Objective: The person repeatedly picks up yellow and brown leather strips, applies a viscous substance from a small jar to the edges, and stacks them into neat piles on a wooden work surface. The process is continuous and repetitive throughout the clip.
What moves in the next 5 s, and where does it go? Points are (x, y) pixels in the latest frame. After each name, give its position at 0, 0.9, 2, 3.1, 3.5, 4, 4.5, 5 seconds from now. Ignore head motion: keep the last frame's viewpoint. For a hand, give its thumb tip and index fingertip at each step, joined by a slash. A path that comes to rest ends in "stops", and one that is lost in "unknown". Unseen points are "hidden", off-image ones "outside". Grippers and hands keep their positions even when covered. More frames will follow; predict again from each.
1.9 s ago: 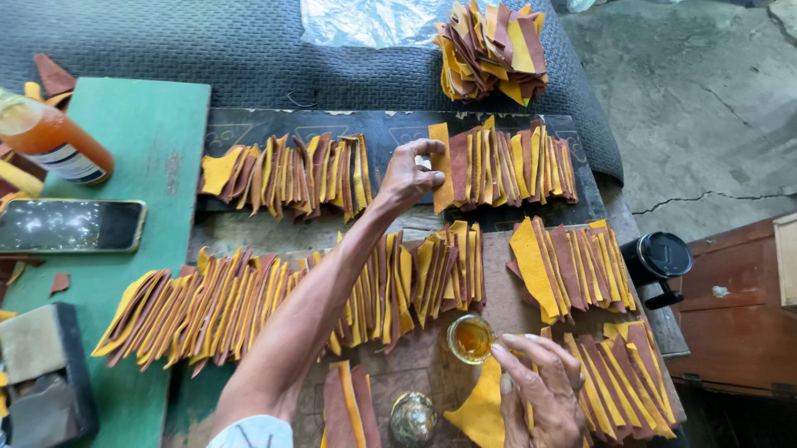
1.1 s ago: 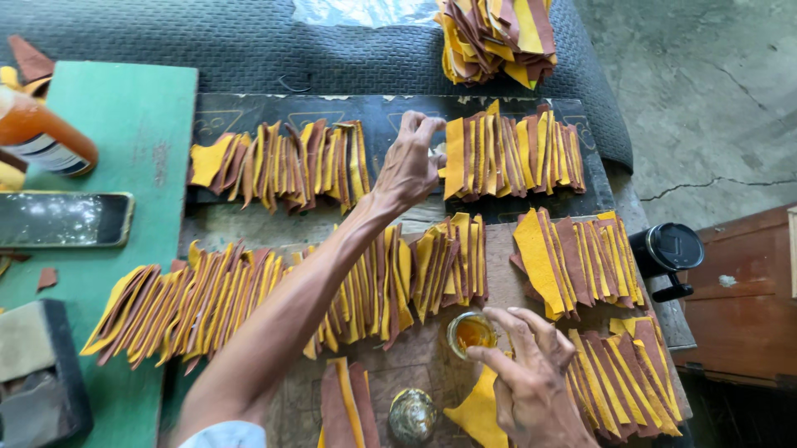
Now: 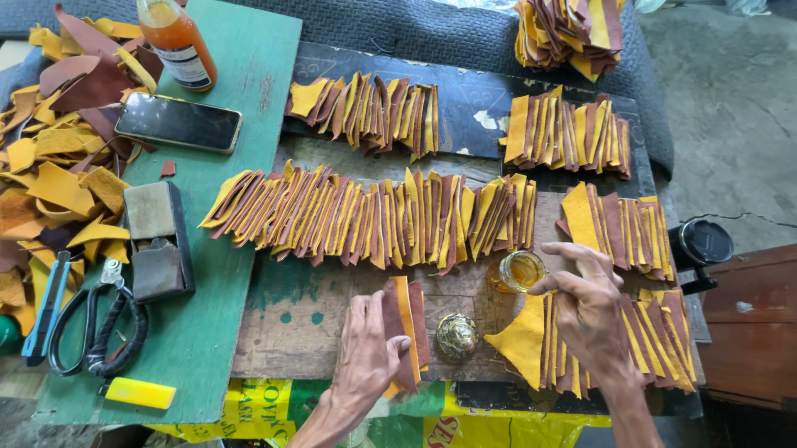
long pointed brown leather strip: (395, 326) (437, 364) (452, 376) (450, 376) (443, 359) (438, 349) (444, 322) (443, 316)
left hand: (402, 339)/(380, 290) (434, 365)/(438, 330) (456, 381)/(456, 311) (448, 383)/(459, 314) (443, 359)/(442, 294) (440, 350)/(431, 285) (456, 350)/(444, 279) (454, 347)/(443, 278)
right hand: (563, 292)/(535, 290) (485, 343)/(490, 304) (482, 352)/(473, 320) (490, 357)/(477, 310) (471, 381)/(462, 338) (481, 413)/(470, 376) (480, 373)/(477, 328) (482, 377)/(475, 334)

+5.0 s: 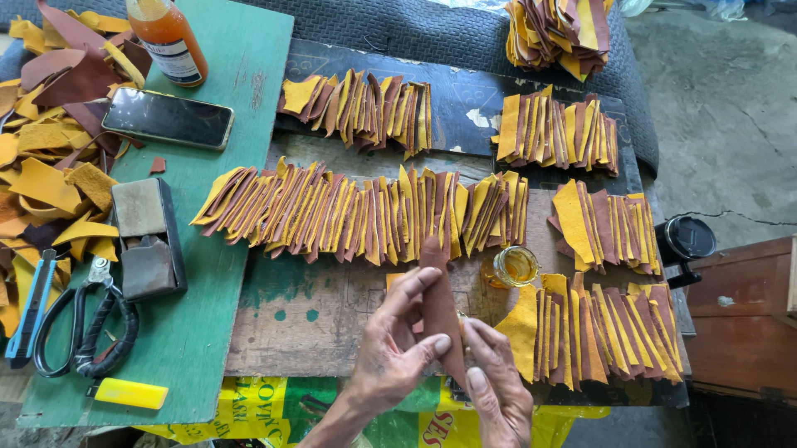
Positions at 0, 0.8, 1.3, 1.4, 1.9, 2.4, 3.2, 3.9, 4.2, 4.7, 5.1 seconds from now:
long pointed brown leather strip: (438, 311) (423, 296) (413, 293) (423, 293) (429, 294) (422, 266) (523, 122) stops
rectangular yellow leather strip: (394, 284) (394, 284) (394, 284) (394, 284) (394, 284) (394, 284) (394, 284) (394, 284) (394, 284) (394, 284) (432, 312)
left hand: (450, 342)/(437, 274) (441, 329)/(412, 258) (432, 323)/(403, 256) (438, 327)/(409, 258) (447, 331)/(420, 259) (437, 301)/(404, 236) (509, 139)/(511, 116) (503, 128)/(505, 97) (439, 260)/(444, 244) (410, 317)/(388, 274) (410, 316)/(393, 287)
right hand: (477, 370)/(469, 328) (450, 371)/(456, 343) (481, 384)/(474, 384) (491, 370)/(482, 324) (477, 362)/(458, 315) (463, 369)/(463, 332) (540, 335)/(539, 308) (562, 318)/(558, 290) (574, 301)/(557, 276) (550, 294)/(514, 270) (562, 296)/(536, 286)

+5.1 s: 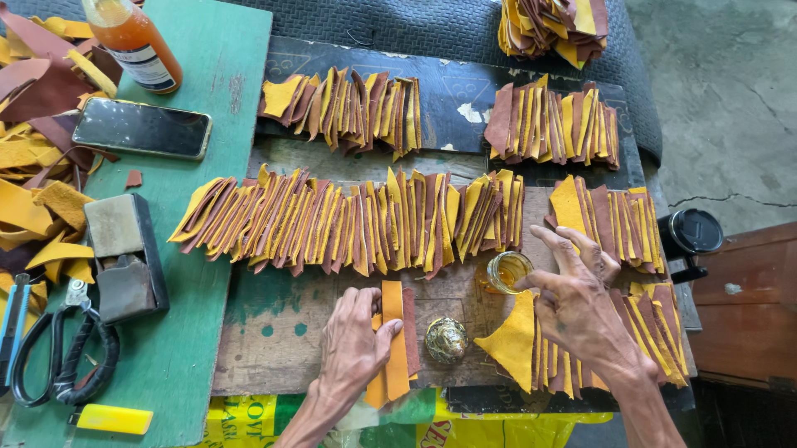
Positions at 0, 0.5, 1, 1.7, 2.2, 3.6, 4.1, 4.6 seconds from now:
rectangular yellow leather strip: (395, 340) (395, 334) (396, 321) (435, 329) (446, 362) (438, 347) (430, 335) (444, 339)
left hand: (395, 324)/(377, 295) (395, 320)/(383, 301) (392, 323)/(395, 311) (432, 364)/(436, 319) (446, 370)/(453, 307) (438, 352)/(436, 285) (432, 343)/(421, 278) (445, 358)/(446, 298)
right hand: (549, 302)/(523, 292) (534, 292)/(510, 285) (534, 294)/(509, 288) (469, 336)/(490, 289) (468, 343)/(483, 300) (464, 379)/(459, 342) (465, 388)/(454, 349) (469, 366)/(464, 307)

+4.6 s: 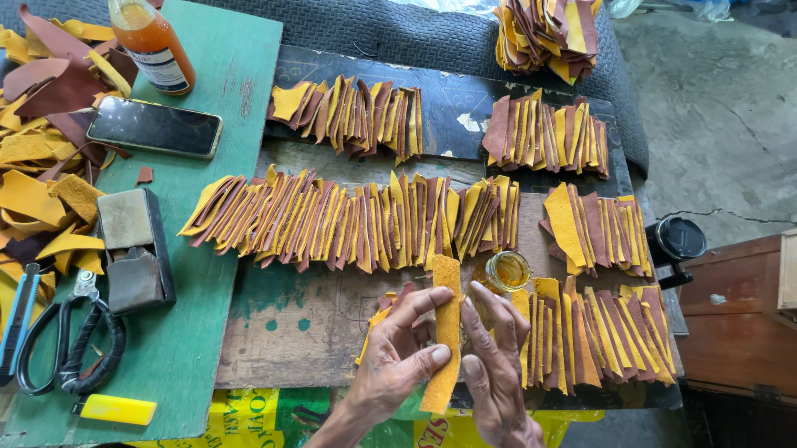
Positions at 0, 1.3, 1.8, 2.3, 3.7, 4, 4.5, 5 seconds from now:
rectangular yellow leather strip: (446, 333) (432, 303) (440, 296) (435, 296) (422, 272) (454, 234) (501, 129) (498, 133)
left hand: (447, 351)/(447, 295) (442, 341)/(434, 281) (450, 338)/(438, 269) (448, 337)/(433, 266) (443, 318)/(414, 249) (448, 267)/(440, 206) (493, 149)/(500, 107) (489, 152)/(498, 113)
right hand: (471, 358)/(465, 302) (536, 298)/(512, 288) (481, 349)/(471, 316) (479, 360)/(467, 329) (453, 363)/(454, 321) (518, 351)/(510, 326) (529, 360)/(532, 339) (524, 362)/(528, 340)

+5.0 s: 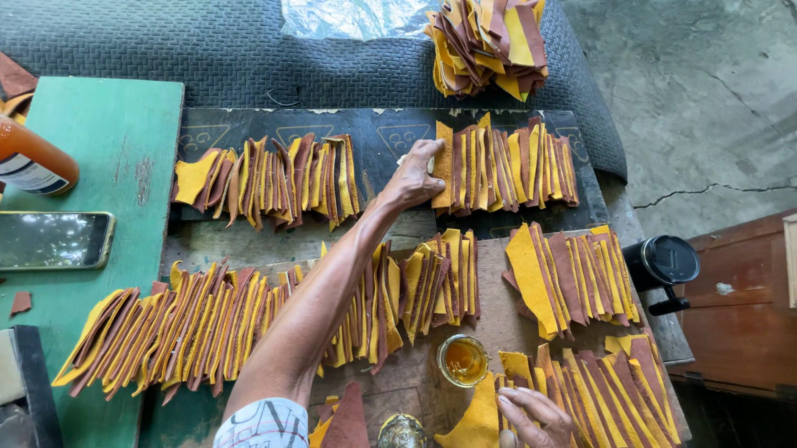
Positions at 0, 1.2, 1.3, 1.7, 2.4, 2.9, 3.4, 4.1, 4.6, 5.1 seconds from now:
broad brown leather piece: (347, 419) (353, 423) (355, 423) (353, 427) (318, 427) outside outside outside outside outside
left hand: (440, 183)/(444, 138) (354, 432)/(340, 373) (357, 434)/(345, 373) (352, 429)/(345, 392) (331, 439)/(324, 386) outside/(388, 412) outside/(384, 408) outside/(364, 384) outside/(370, 387) outside/(372, 389)
right hand: (501, 425)/(502, 402) (500, 366)/(453, 335) (499, 365)/(458, 335) (501, 369)/(469, 361) (484, 370)/(472, 365) outside/(415, 392) outside/(407, 429) outside outside outside

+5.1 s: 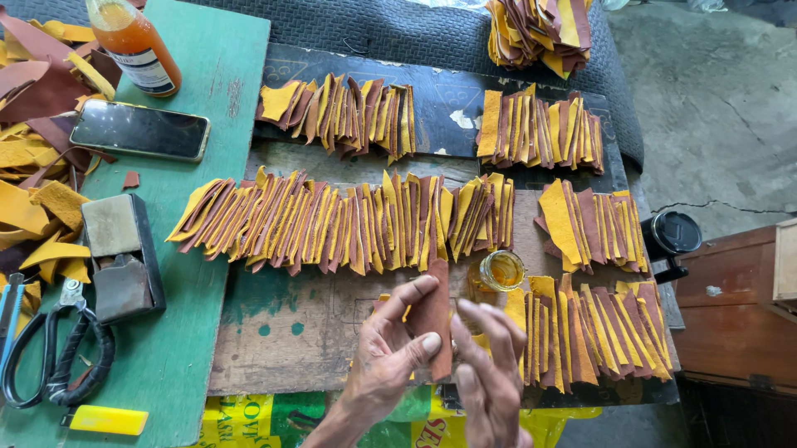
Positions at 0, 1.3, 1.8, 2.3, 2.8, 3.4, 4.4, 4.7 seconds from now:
broad brown leather piece: (433, 319) (443, 173) (486, 137) (486, 138) (482, 124) stops
wedge-shaped yellow leather piece: (399, 325) (399, 325) (399, 325) (399, 325) (399, 325) (397, 319) (437, 340) (437, 344)
left hand: (437, 341)/(434, 284) (434, 212)/(442, 180) (482, 138)/(483, 122) (476, 141)/(482, 130) (460, 164)/(462, 154) (414, 402)/(418, 351) (423, 302)/(423, 294) (429, 317)/(424, 291)
right hand: (465, 365)/(454, 320) (538, 310)/(523, 287) (537, 313)/(518, 297) (523, 317)/(503, 309) (537, 309)/(510, 300) (535, 322)/(515, 295) (468, 351)/(504, 300) (479, 354)/(497, 308)

